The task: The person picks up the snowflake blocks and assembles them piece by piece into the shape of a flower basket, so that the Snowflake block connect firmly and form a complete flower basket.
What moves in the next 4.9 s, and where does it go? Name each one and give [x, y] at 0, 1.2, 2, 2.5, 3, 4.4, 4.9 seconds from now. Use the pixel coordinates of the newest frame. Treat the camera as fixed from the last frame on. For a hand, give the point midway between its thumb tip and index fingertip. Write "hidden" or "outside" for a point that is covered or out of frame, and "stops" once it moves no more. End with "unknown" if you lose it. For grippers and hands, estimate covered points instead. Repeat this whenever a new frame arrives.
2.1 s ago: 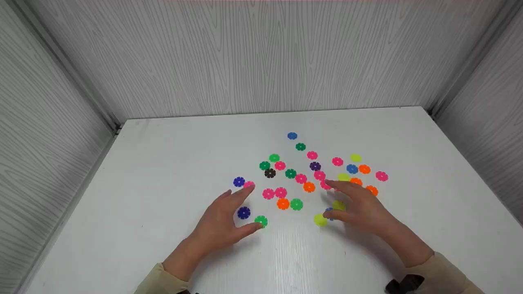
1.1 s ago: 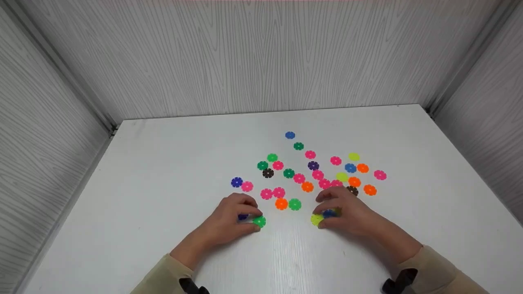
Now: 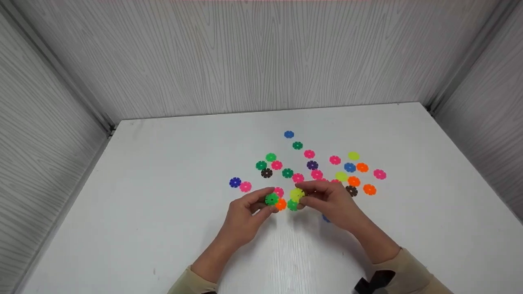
light green snowflake block: [271, 199] [279, 209] [278, 208] [270, 202] [271, 203] [284, 210] [283, 215]
yellow snowflake block: [297, 195] [292, 207] [290, 205] [282, 200] [282, 200] [291, 203] [288, 206]
light blue snowflake block: [326, 218] [326, 218] [326, 218] [326, 218] [326, 211] [294, 208] [294, 212]
left hand: [272, 194] [281, 205] [279, 205] [271, 198] [272, 198] [283, 208] [284, 212]
right hand: [295, 189] [289, 201] [295, 196] [319, 207] [316, 207] [290, 204] [292, 208]

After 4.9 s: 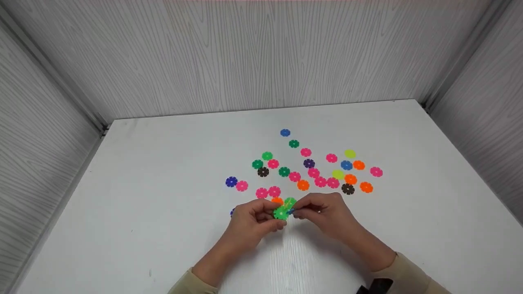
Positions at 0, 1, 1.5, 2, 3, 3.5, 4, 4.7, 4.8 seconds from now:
light green snowflake block: [280, 214] [275, 209] [270, 204] [270, 205] [279, 211] [282, 213] [281, 211] [265, 198] [261, 195]
yellow snowflake block: [285, 205] [279, 201] [274, 194] [275, 195] [281, 202] [281, 203] [280, 202] [261, 188] [257, 185]
light blue snowflake block: [291, 211] [285, 205] [280, 199] [280, 200] [287, 203] [288, 204] [287, 203] [270, 187] [265, 184]
yellow snowflake block: [334, 205] [334, 205] [334, 205] [334, 205] [291, 209] [293, 209] [291, 208] [276, 194] [271, 190]
left hand: [281, 211] [277, 205] [271, 199] [272, 200] [280, 206] [281, 211] [278, 203] [263, 189] [259, 186]
right hand: [289, 207] [305, 197] [331, 198] [327, 201] [287, 205] [287, 206] [288, 206] [293, 195] [290, 196]

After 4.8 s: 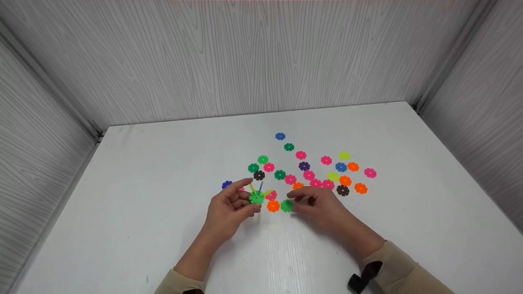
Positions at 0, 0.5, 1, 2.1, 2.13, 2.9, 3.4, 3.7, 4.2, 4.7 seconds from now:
light green snowflake block: [257, 198] [254, 197] [263, 203] [272, 215] [273, 215] [276, 213] [265, 199] [259, 194] [260, 195] [271, 202]
yellow snowflake block: [253, 189] [250, 188] [257, 195] [264, 209] [264, 208] [267, 207] [256, 198] [250, 193] [250, 195] [261, 202]
light blue snowflake block: [261, 187] [257, 186] [265, 192] [269, 206] [269, 206] [271, 202] [257, 191] [251, 187] [251, 188] [262, 196]
yellow snowflake block: [267, 193] [264, 192] [272, 198] [277, 207] [277, 206] [276, 203] [265, 191] [259, 183] [259, 183] [269, 194]
light green snowflake block: [287, 206] [289, 208] [285, 206] [281, 212] [281, 212] [283, 205] [272, 190] [266, 184] [266, 185] [276, 192]
orange snowflake block: [273, 206] [273, 206] [273, 206] [273, 206] [273, 206] [273, 206] [273, 206] [273, 206] [281, 209] [287, 199]
left hand: [255, 189] [251, 187] [260, 195] [270, 211] [270, 212] [265, 204] [254, 194] [249, 191] [250, 192] [260, 199]
right hand: [286, 199] [283, 203] [284, 203] [279, 209] [279, 209] [283, 200] [277, 197] [269, 201] [275, 204] [284, 196]

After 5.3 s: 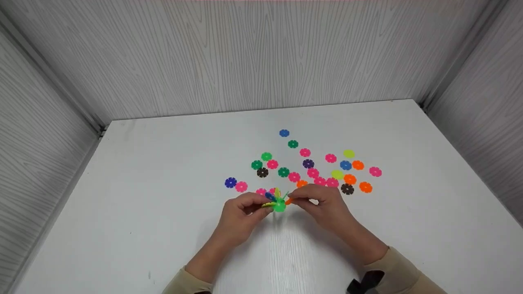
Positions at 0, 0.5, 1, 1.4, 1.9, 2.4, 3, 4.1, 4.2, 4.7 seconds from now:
light green snowflake block: [279, 207] [280, 205] [280, 211] [281, 208] [281, 208] [259, 189] [262, 190] [277, 201] [278, 203] [279, 209]
yellow snowflake block: [269, 205] [269, 205] [270, 210] [271, 209] [271, 213] [250, 196] [252, 197] [270, 208] [271, 210] [273, 215]
light blue snowflake block: [270, 197] [270, 198] [269, 203] [272, 202] [270, 205] [248, 187] [250, 189] [265, 200] [266, 203] [268, 208]
yellow snowflake block: [278, 194] [276, 194] [276, 199] [277, 197] [272, 199] [250, 182] [253, 183] [266, 194] [267, 196] [269, 201]
light green snowflake block: [286, 196] [284, 195] [285, 199] [286, 196] [280, 199] [257, 177] [259, 179] [273, 190] [273, 192] [275, 196]
orange snowflake block: [289, 201] [290, 198] [288, 205] [289, 202] [288, 199] [265, 179] [267, 181] [282, 191] [282, 191] [283, 196]
pink snowflake block: [274, 192] [274, 192] [274, 192] [274, 192] [274, 192] [274, 192] [280, 199] [288, 198] [289, 199] [287, 204]
left hand: [270, 201] [271, 204] [273, 207] [271, 202] [266, 199] [246, 184] [248, 186] [267, 199] [268, 201] [270, 205]
right hand: [287, 195] [289, 194] [287, 200] [288, 197] [285, 193] [274, 188] [271, 195] [285, 195] [285, 196] [283, 200]

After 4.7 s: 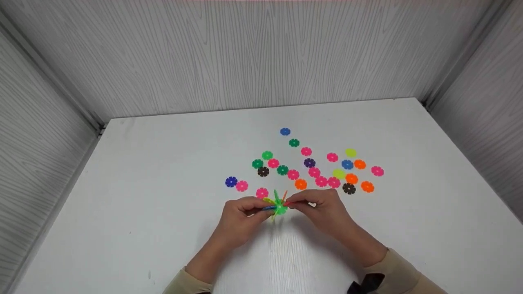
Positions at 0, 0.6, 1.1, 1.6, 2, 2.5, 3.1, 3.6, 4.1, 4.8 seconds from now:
light green snowflake block: [280, 209] [287, 204] [280, 210] [250, 187] [243, 182] [255, 187] [277, 202] [277, 202] [279, 207] [259, 191]
yellow snowflake block: [274, 216] [276, 218] [277, 220] [249, 196] [243, 191] [255, 196] [277, 211] [278, 213] [283, 216] [263, 200]
light blue snowflake block: [269, 208] [275, 206] [270, 212] [240, 193] [233, 189] [245, 196] [268, 208] [269, 210] [273, 216] [252, 200]
yellow snowflake block: [270, 201] [276, 198] [270, 204] [239, 184] [231, 179] [243, 187] [264, 200] [266, 201] [268, 207] [247, 191]
light green snowflake block: [276, 196] [282, 193] [274, 198] [242, 177] [233, 173] [244, 180] [266, 193] [266, 194] [268, 199] [247, 184]
orange snowflake block: [284, 196] [290, 192] [281, 196] [249, 173] [241, 168] [251, 176] [273, 189] [273, 191] [274, 194] [254, 179]
pink snowflake block: [288, 204] [295, 198] [289, 201] [257, 177] [249, 172] [260, 176] [281, 191] [282, 192] [283, 195] [262, 178]
pink snowflake block: [262, 193] [262, 193] [262, 193] [262, 193] [261, 195] [279, 204] [291, 198] [290, 200] [289, 201] [267, 185]
left hand: [271, 205] [267, 197] [267, 200] [237, 182] [228, 177] [242, 185] [264, 197] [268, 198] [271, 204] [251, 189]
right hand: [284, 200] [290, 196] [282, 197] [267, 186] [255, 190] [270, 200] [286, 195] [285, 196] [285, 198] [282, 191]

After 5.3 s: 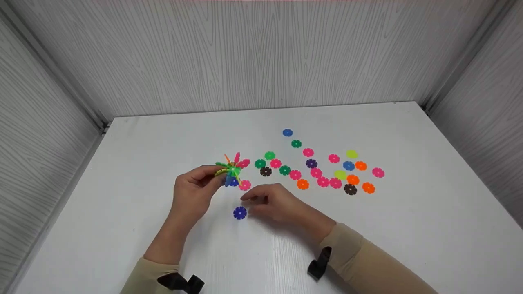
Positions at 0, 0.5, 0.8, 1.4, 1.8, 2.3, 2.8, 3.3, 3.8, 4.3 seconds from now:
light green snowflake block: [234, 171] [241, 174] [256, 182] [277, 197] [280, 199] [280, 203] [271, 193] [269, 192] [271, 196] [271, 207]
yellow snowflake block: [239, 180] [247, 183] [260, 191] [281, 205] [285, 208] [287, 211] [275, 202] [272, 202] [272, 207] hidden
light blue snowflake block: [229, 180] [236, 183] [251, 191] [272, 204] [275, 208] [277, 212] [266, 201] [262, 199] hidden hidden
yellow snowflake block: [222, 171] [230, 174] [244, 182] [266, 196] [269, 200] [271, 204] [261, 194] [258, 192] [260, 193] [259, 198]
light green snowflake block: [221, 165] [229, 167] [244, 175] [266, 190] [269, 192] [269, 196] [261, 186] [260, 185] [264, 186] [266, 193]
orange snowflake block: [227, 159] [235, 161] [250, 170] [272, 185] [275, 188] [275, 191] [268, 182] [267, 180] [271, 183] [275, 193]
pink snowflake block: [237, 158] [245, 162] [260, 170] [280, 185] [283, 188] [283, 191] [276, 182] [275, 182] [279, 187] [281, 200]
pink snowflake block: [244, 163] [251, 167] [266, 175] [286, 190] [290, 192] [290, 195] [282, 188] [281, 189] [283, 194] [280, 210]
dark blue snowflake block: [239, 212] [253, 217] [275, 212] [296, 197] [293, 198] [291, 201] [283, 195] [280, 196] [282, 202] [274, 216]
left hand: [223, 169] [231, 172] [247, 180] [269, 193] [274, 196] [276, 199] [265, 190] [263, 188] [264, 190] [269, 195]
right hand: [242, 202] [244, 214] [268, 210] [290, 194] [287, 196] [285, 199] [295, 189] [299, 179] [299, 189] [297, 181]

